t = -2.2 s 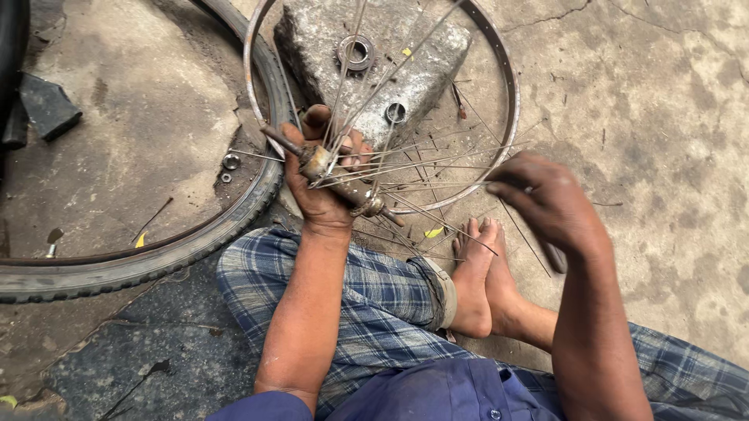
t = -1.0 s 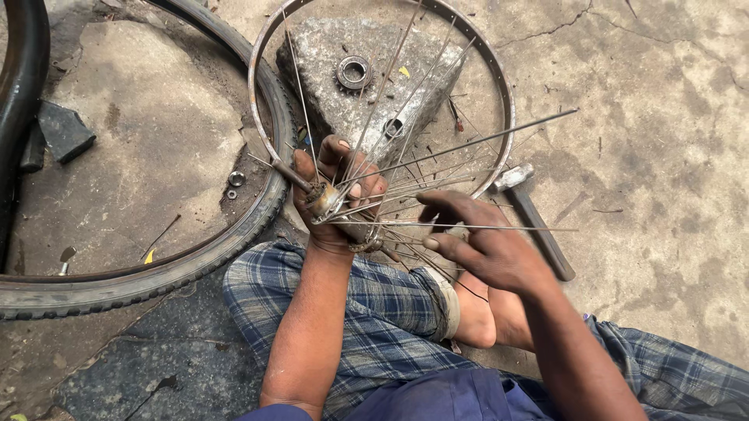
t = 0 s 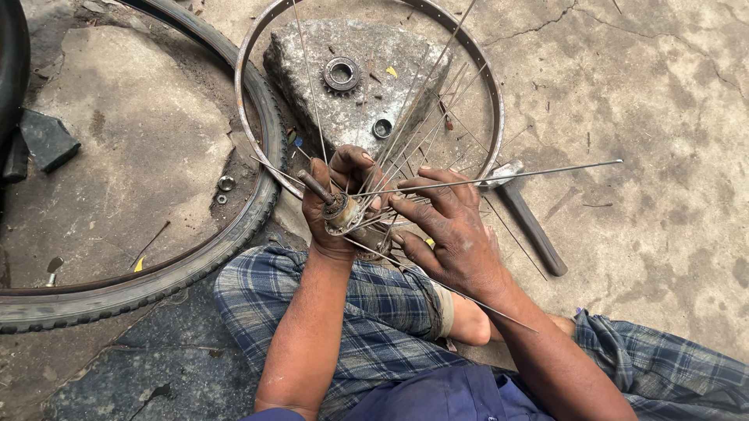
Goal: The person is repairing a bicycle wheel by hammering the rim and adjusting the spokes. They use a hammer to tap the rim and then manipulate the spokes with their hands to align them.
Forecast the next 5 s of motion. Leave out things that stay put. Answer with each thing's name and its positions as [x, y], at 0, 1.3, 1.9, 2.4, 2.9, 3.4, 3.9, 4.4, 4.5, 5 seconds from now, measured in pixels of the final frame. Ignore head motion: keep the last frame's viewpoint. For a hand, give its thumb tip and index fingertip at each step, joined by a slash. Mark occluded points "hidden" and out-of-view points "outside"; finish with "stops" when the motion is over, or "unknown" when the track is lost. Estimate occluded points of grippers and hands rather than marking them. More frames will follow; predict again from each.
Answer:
metal bicycle wheel hub with spokes: [352, 223] [357, 209] [362, 212] [368, 202] [373, 202] [364, 190] [360, 189] [391, 187] [397, 186] [440, 207]
left hand: [310, 160]/[365, 165] [316, 157]/[365, 150] [324, 155]/[370, 151] [328, 159]/[371, 147] [341, 153]/[374, 146] [312, 153]/[348, 137] [300, 153]/[338, 135] [376, 178]/[379, 146] [395, 179]/[392, 154] [471, 221]/[443, 157]
right hand: [393, 237]/[391, 201] [424, 261]/[416, 212] [411, 239]/[393, 194] [424, 215]/[435, 202] [469, 200]/[470, 186] [451, 222]/[453, 214] [445, 224]/[450, 216] [404, 231]/[413, 227] [408, 232]/[419, 226] [457, 203]/[471, 200]

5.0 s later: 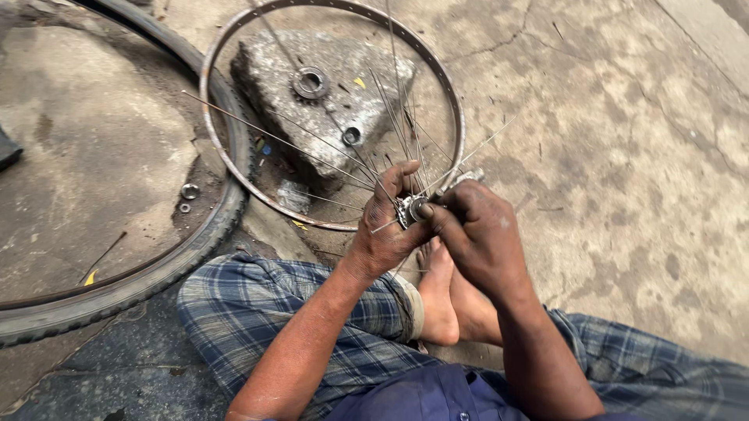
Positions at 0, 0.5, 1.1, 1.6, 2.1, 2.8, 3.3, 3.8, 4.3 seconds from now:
metal bicycle wheel hub with spokes: [412, 212] [410, 226] [353, 212] [360, 223] [363, 232] [358, 225] [392, 227] [393, 224] [391, 215]
left hand: [442, 224]/[413, 163] [413, 194]/[417, 187] [325, 166]/[350, 163] [340, 176]/[364, 176] [348, 177]/[376, 184] [329, 166]/[359, 173] [364, 179]/[385, 182] [357, 182]/[380, 185] [364, 177]/[381, 180]
right hand: [428, 207]/[441, 204] [724, 169]/[701, 156] [509, 158]/[524, 142] [440, 222]/[447, 183] [435, 202]/[421, 157] [440, 191]/[432, 161] [454, 163]/[458, 150] [469, 157]/[473, 135] [479, 174]/[485, 143]

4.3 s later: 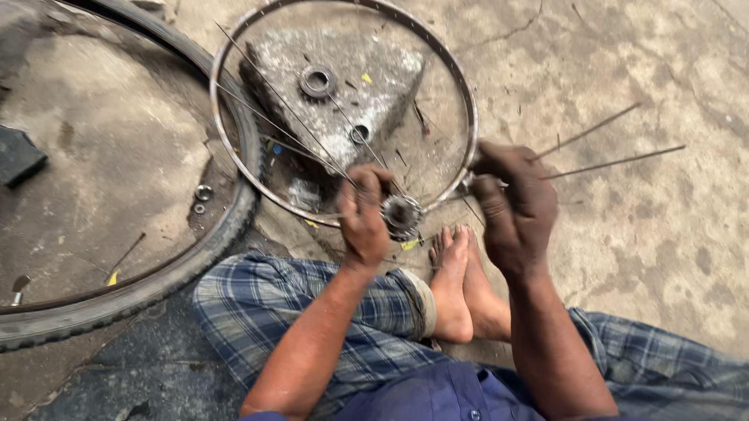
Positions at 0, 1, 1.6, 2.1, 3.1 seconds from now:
metal bicycle wheel hub with spokes: [399, 215] [389, 211] [364, 223] [372, 218] [371, 221]
left hand: [371, 178]/[389, 180] [354, 168]/[379, 169] [297, 171]/[344, 164] [309, 167]/[359, 162] [316, 171]/[355, 165]
right hand: [487, 174]/[493, 143] [528, 239]/[482, 217] [419, 224]/[413, 211] [401, 218]/[403, 207] [386, 241]/[379, 211]

